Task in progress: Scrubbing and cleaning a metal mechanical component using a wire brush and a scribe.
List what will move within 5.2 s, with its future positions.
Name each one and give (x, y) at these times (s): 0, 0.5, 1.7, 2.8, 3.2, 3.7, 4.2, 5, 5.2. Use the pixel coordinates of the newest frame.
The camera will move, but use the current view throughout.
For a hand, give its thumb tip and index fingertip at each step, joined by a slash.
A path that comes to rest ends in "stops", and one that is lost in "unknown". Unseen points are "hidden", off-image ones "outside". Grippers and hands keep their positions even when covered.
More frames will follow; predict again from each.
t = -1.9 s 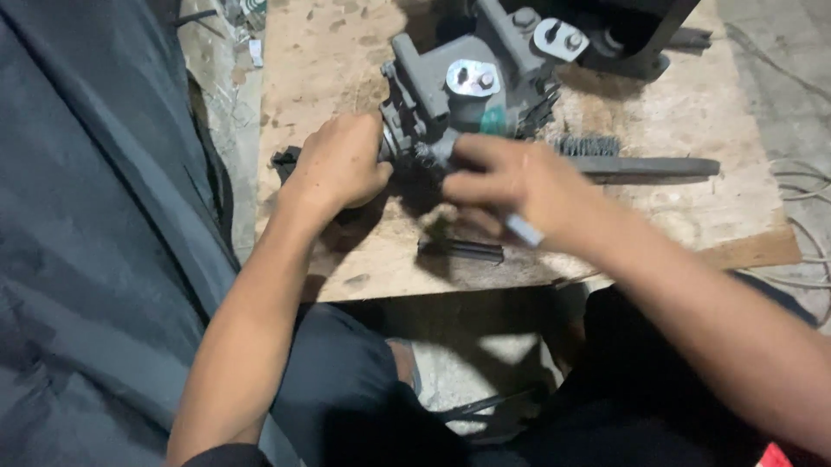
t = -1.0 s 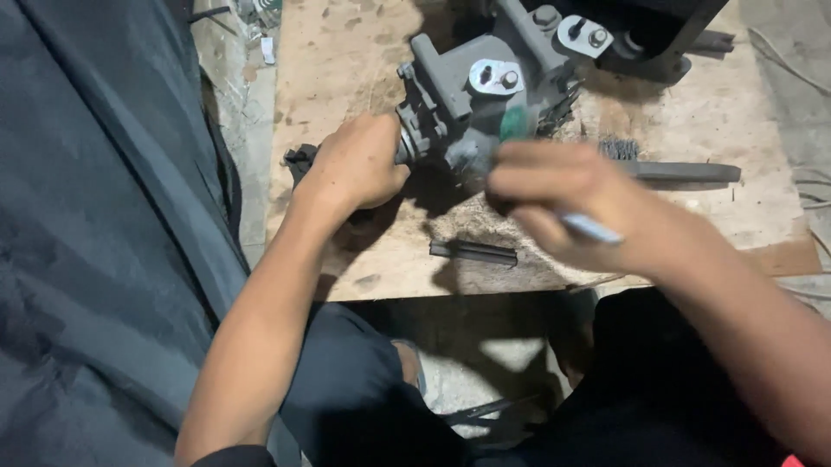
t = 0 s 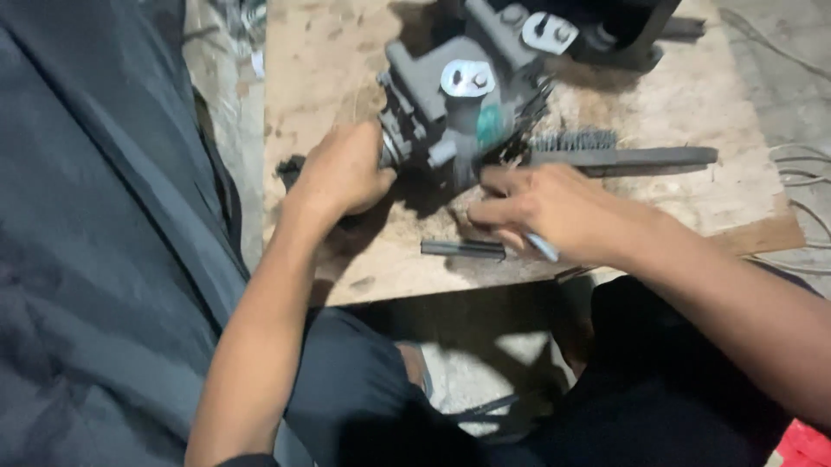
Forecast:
small wire brush with thin metal handle: (528, 237) (526, 224) (537, 201) (530, 152) (582, 157) (548, 173) (616, 144) (602, 153) (598, 149)
left hand: (383, 174)/(373, 160) (385, 175)/(372, 160) (383, 176)/(374, 163) (384, 173)/(374, 149) (391, 180)/(377, 152) (388, 175)/(369, 155) (391, 179)/(363, 171) (402, 208)/(351, 210) (436, 235)/(385, 240)
right hand: (504, 182)/(489, 186) (504, 210)/(474, 209) (510, 198)/(475, 213) (492, 147)/(490, 180) (549, 139)/(518, 148) (510, 162)/(517, 182) (561, 113)/(595, 148) (544, 137)/(577, 160) (548, 139)/(559, 165)

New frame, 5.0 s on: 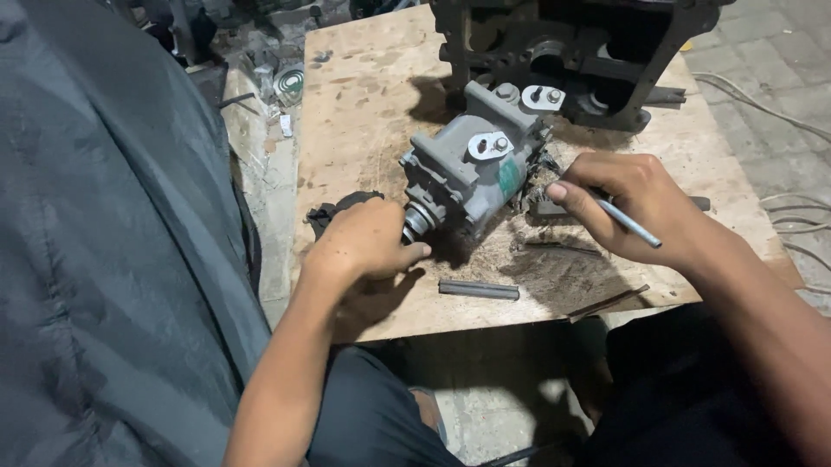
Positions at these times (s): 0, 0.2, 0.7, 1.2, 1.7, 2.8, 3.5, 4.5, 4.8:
gray metal compressor housing: (473, 160) (480, 161) (483, 158) (490, 159) (496, 152) (496, 159) (496, 159) (500, 160) (502, 158)
small wire brush with thin metal handle: (601, 204) (598, 201) (600, 204) (650, 182) (593, 257) (639, 225) (629, 201) (655, 193) (639, 204)
left hand: (424, 251)/(379, 252) (455, 276)/(410, 279) (487, 321)/(442, 293) (506, 304)/(521, 275) (474, 179)/(478, 171) (477, 186)/(476, 179) (475, 187)/(476, 180) (477, 192)/(477, 182) (480, 193)/(480, 182)
right hand: (550, 190)/(580, 210) (553, 192)/(564, 214) (556, 183)/(559, 193) (616, 167)/(607, 171) (552, 229)/(535, 255) (595, 193)/(590, 216) (603, 187)/(588, 208) (625, 161)/(593, 189) (608, 182)/(576, 213)

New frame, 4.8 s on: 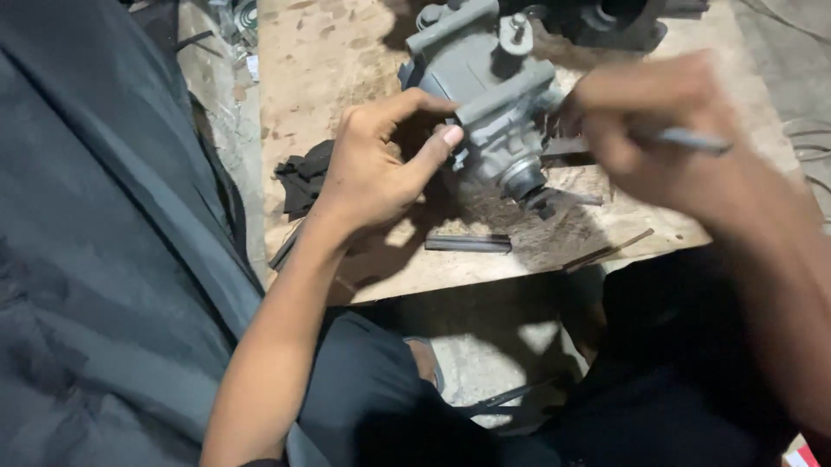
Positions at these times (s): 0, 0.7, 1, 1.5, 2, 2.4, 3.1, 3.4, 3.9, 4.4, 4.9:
small wire brush with thin metal handle: (652, 134) (651, 132) (625, 147) (649, 172) (640, 185) (590, 214) (579, 216) (603, 218) (632, 175) (643, 171) (588, 202)
right hand: (614, 107)/(573, 150) (620, 122)/(626, 161) (584, 121)/(572, 164) (606, 131)/(558, 166) (599, 162)/(566, 194) (549, 154)/(561, 208) (547, 193)/(528, 219) (557, 183)/(552, 224) (582, 157)/(565, 196) (575, 136)/(562, 176) (534, 188)/(529, 220)

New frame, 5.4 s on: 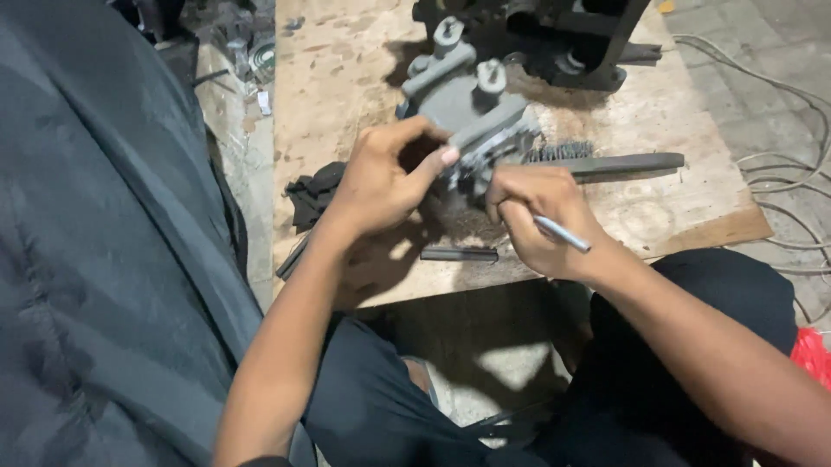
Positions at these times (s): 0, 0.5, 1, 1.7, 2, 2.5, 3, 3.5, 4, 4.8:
small wire brush with thin metal handle: (538, 221) (557, 208) (619, 167) (537, 214) (590, 183) (634, 138) (631, 154) (599, 171) (579, 184) (569, 186)
right hand: (509, 197)/(501, 228) (527, 170)/(511, 197) (612, 126)/(574, 142) (502, 214)/(509, 242) (574, 159)/(544, 175) (614, 113)/(588, 124) (600, 134)/(569, 151) (559, 140)/(546, 138) (537, 154)/(532, 156) (529, 158)/(519, 169)

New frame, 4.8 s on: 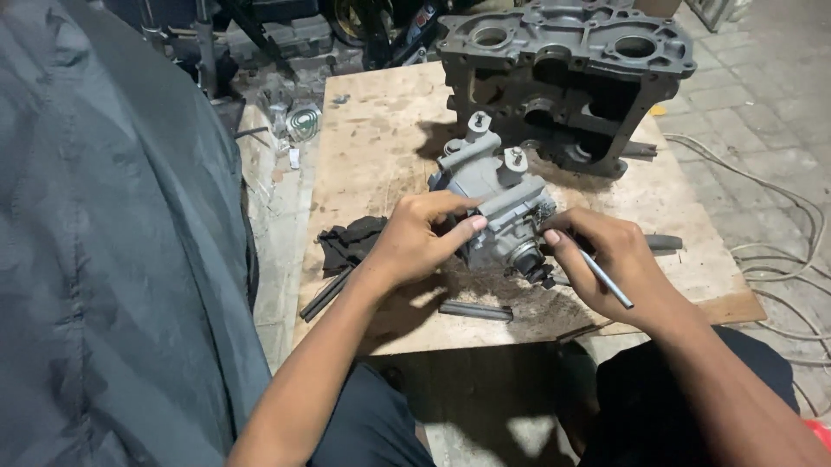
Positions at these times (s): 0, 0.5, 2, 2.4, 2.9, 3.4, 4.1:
small wire brush with thin metal handle: (584, 257) (580, 255) (596, 235) (571, 258) (532, 267) (577, 228) (558, 250)
right hand: (551, 230)/(541, 239) (548, 231)/(540, 238) (565, 225)/(568, 237) (562, 186)/(578, 212) (490, 234)/(518, 256) (543, 213)/(521, 213) (505, 218)/(523, 262)

